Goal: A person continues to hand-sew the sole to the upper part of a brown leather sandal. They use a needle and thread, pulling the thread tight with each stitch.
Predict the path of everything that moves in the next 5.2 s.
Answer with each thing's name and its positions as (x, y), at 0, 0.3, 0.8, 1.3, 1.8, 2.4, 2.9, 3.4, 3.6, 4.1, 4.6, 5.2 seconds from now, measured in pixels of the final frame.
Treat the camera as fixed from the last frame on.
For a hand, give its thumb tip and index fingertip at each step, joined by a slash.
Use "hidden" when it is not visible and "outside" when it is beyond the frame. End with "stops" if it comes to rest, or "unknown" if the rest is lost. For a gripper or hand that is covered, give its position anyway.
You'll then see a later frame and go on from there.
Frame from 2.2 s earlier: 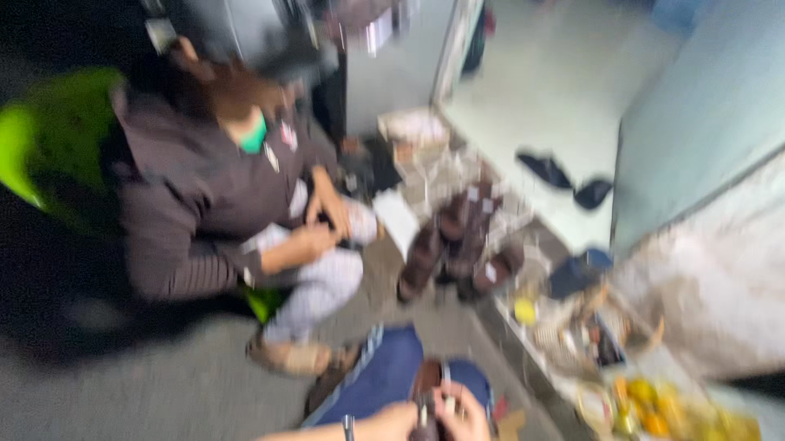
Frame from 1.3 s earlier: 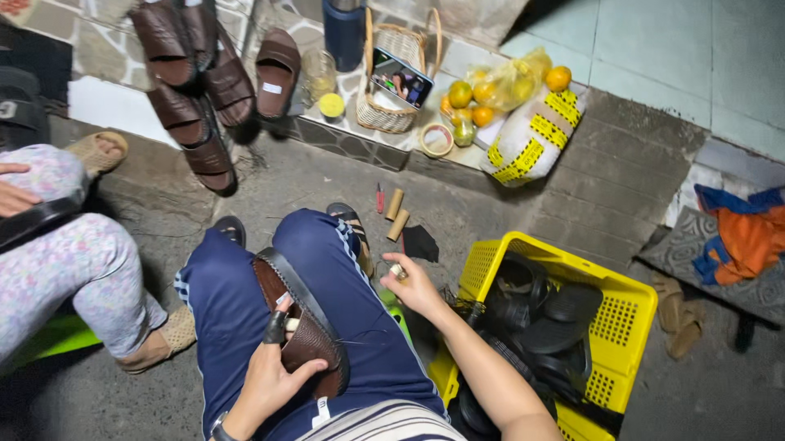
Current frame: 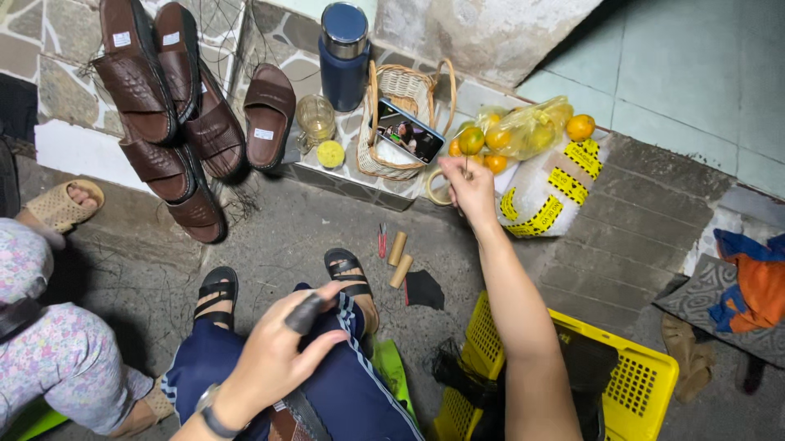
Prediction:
brown leather sandal: (294, 420) (294, 420) (294, 420) (294, 420) (295, 434) (307, 422) (308, 425) (302, 427) (299, 432) (297, 432) outside (288, 435)
wooden-handled sewing awl: (465, 173) (438, 124) (432, 102) (476, 278) outside outside outside outside outside outside outside outside
left hand: (345, 344)/(337, 291) (397, 328)/(400, 300) (411, 325)/(407, 304) (53, 109)/(4, 116) outside outside outside outside outside outside outside outside
right hand: (443, 167)/(438, 171) (425, 122)/(419, 119) (422, 111)/(425, 120) (455, 280)/(454, 262) outside outside outside outside outside outside unknown

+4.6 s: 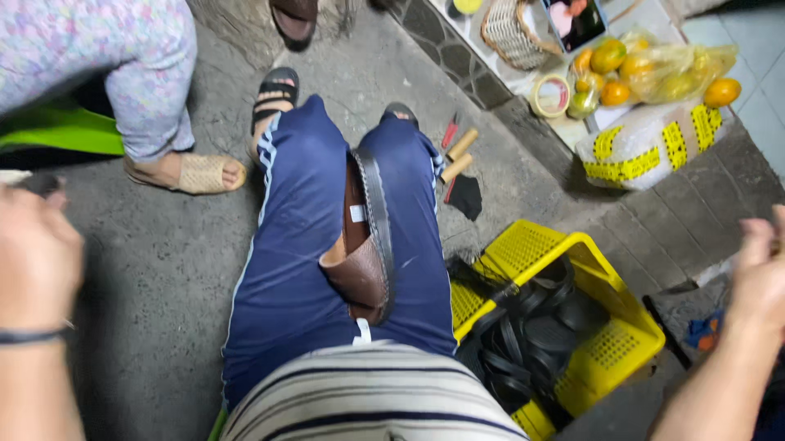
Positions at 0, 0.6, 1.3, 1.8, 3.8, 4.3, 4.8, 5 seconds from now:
wooden-handled sewing awl: (423, 280) (411, 275) (428, 280) (413, 284) hidden hidden hidden (513, 295)
black sewing thread: (423, 272) (316, 230) hidden hidden hidden hidden (285, 233) (417, 277)
left hand: (90, 195)/(83, 176) (306, 188)/(317, 209) (392, 301)/(381, 226) (384, 301)/(363, 236) (338, 224)/(336, 209) (328, 218)/(331, 205) (241, 225)/(245, 225) (121, 219)/(128, 211)

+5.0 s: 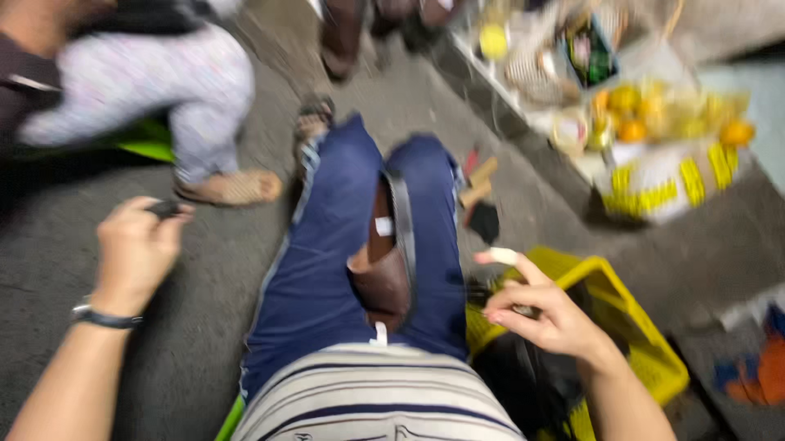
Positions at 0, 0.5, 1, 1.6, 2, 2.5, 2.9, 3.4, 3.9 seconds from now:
brown leather sandal: (385, 255) (385, 255) (385, 255) (385, 255) (395, 255) (393, 253) (395, 261) (395, 261) (363, 295)
wooden-handled sewing awl: (525, 311) (602, 306) (437, 298) (436, 291) (445, 296) (436, 299) (443, 301) (484, 303) (484, 303)
yellow plastic crate: (577, 337) (577, 337) (577, 337) (577, 337) (577, 337) (577, 337) (577, 337) (583, 390) (584, 347)
black sewing thread: (435, 294) (438, 294) (349, 273) hidden hidden hidden (388, 266) hidden hidden
left hand: (184, 226)/(190, 220) (322, 262)/(293, 270) (344, 286)/(330, 272) (371, 293)/(361, 232) (409, 329)/(407, 259) (402, 318)/(405, 242) (382, 270)/(385, 277) (352, 247)/(359, 213) (352, 336)/(340, 300)
right hand: (491, 322)/(485, 326) (582, 310)/(579, 309) (435, 311)/(425, 275) (435, 304)/(417, 282) (449, 303)/(425, 293) (425, 306)/(427, 301) (428, 316)/(424, 289) (517, 303)/(553, 303) (525, 325)/(547, 311)

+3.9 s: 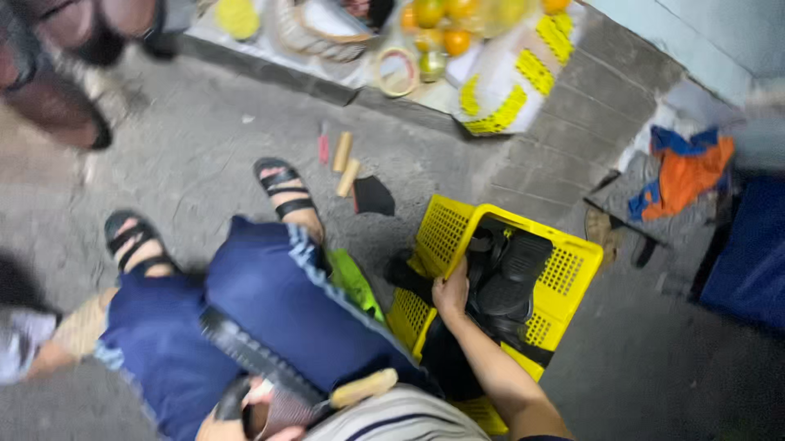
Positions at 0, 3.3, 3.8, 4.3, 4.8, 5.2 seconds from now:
brown leather sandal: (267, 374) (311, 313) (280, 372) (373, 342) (358, 346) (264, 391)
wooden-handled sewing awl: (362, 388) (362, 388) (343, 394) (412, 356) (401, 372) (327, 390)
yellow plastic crate: (493, 306) outside stops
left hand: (276, 425)/(248, 392) (200, 379)/(213, 385) outside/(256, 410) outside/(300, 401) outside/(288, 434) (299, 437)/(264, 417)
right hand: (446, 281)/(460, 255) (382, 298)/(380, 286) (340, 414)/(336, 400) (403, 372)/(405, 366) (398, 386)/(392, 381) (331, 405)/(332, 395)

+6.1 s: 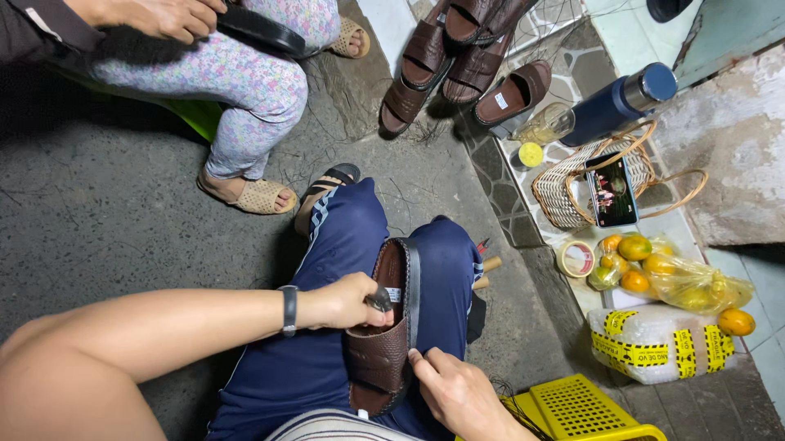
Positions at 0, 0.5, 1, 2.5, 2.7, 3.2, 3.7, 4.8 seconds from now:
brown leather sandal: (384, 328) (385, 332) (392, 322) (398, 308) (398, 316) (395, 319) (392, 326) (392, 317)
wooden-handled sewing awl: (429, 369) (428, 373) (432, 440) (438, 365) (441, 371) (431, 378) (436, 377) (454, 407)
black sewing thread: hidden hidden (406, 404) (344, 271) (355, 291) (381, 344) hidden (420, 371)
left hand: (388, 329)/(390, 328) (368, 341)/(378, 355) (365, 319)/(367, 323) (383, 388)/(395, 309) (403, 399)/(405, 330) (370, 344)/(386, 343) (375, 348)/(379, 360) (315, 334)/(352, 309)
right hand: (421, 382)/(412, 360) (420, 381)/(417, 370) (442, 440)/(421, 429) (442, 378)/(419, 351) (441, 381)/(419, 359) (418, 385)/(416, 368) (430, 391)/(423, 363) (426, 407)/(431, 396)

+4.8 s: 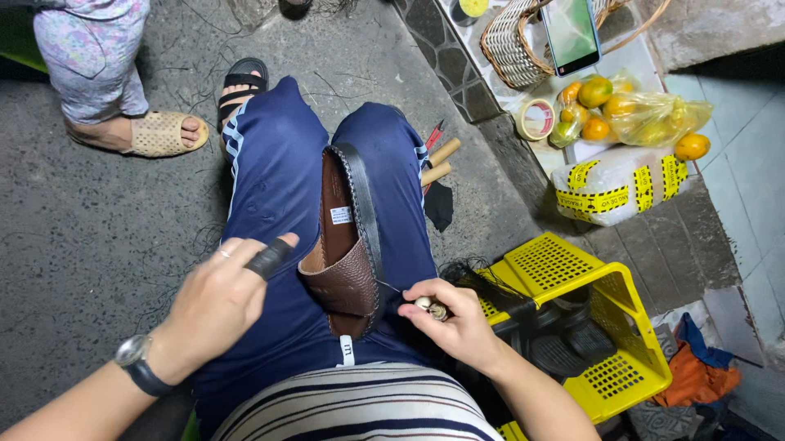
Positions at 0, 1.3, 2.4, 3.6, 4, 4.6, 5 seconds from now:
brown leather sandal: (346, 243) (346, 243) (352, 239) (443, 281) (320, 248) (293, 239) (304, 262)
wooden-handled sewing awl: (432, 310) (424, 275) (416, 283) (465, 319) (387, 279) (387, 290) (398, 295)
black sewing thread: (389, 287) (385, 264) hidden hidden hidden hidden hidden
left hand: (263, 282)/(294, 244) (295, 277)/(267, 280) (381, 309)/(368, 244) (402, 366)/(422, 337) (276, 257)/(269, 228) (279, 226)/(278, 241) (290, 280)/(311, 255)
right hand: (403, 318)/(406, 306) (409, 289)/(411, 228) (415, 293)/(387, 268) (442, 330)/(449, 309) (385, 292)/(370, 281) (381, 297)/(372, 287) (401, 307)/(378, 284)

